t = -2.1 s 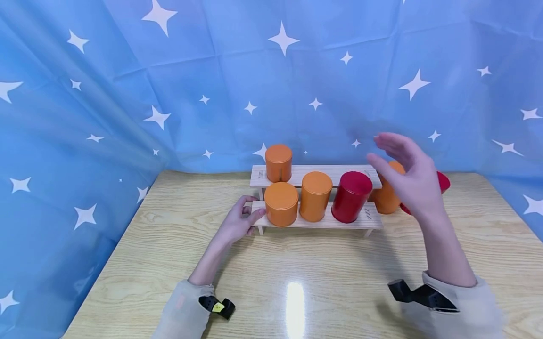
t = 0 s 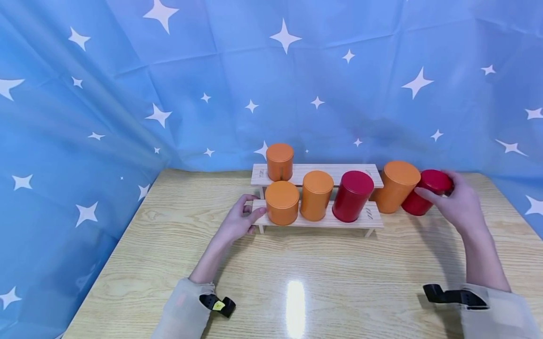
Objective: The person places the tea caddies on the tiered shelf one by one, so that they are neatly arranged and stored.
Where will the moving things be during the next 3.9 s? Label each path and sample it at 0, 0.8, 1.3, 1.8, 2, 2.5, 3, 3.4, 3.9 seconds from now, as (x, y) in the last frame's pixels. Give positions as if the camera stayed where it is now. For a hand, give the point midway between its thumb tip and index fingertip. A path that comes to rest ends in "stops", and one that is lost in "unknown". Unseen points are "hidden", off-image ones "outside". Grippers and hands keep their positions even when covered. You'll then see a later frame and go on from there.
tall red tea caddy: (427, 192) (456, 170) (469, 160) (427, 149) (405, 145) (356, 142) (331, 148) (320, 153) (315, 154)
right hand: (438, 179) (473, 156) (488, 143) (444, 132) (421, 130) (367, 128) (339, 134) (325, 140) (317, 142)

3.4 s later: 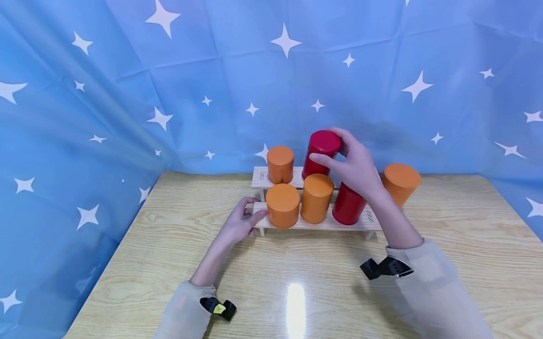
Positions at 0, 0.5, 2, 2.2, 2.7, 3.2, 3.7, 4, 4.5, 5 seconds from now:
large orange tea caddy: (398, 187) (398, 187) (398, 187) (398, 187) (398, 187) (398, 187) (396, 190) (396, 190) (413, 170) (423, 156)
right hand: (326, 143) (318, 145) (395, 153) (400, 153) (405, 162) (404, 171) (402, 183) (405, 184) (421, 163) (429, 149)

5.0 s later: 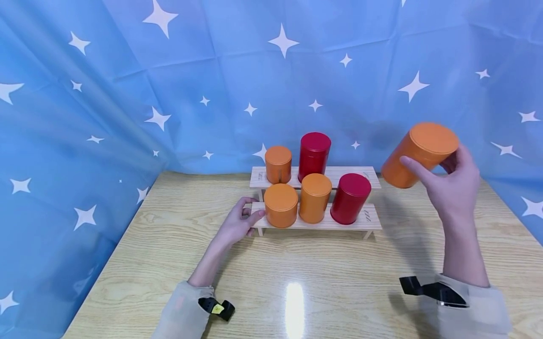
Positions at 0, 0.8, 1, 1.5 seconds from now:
large orange tea caddy: (418, 155) (384, 158) (382, 158) (367, 153)
right hand: (426, 149) (391, 152) (388, 151) (375, 146)

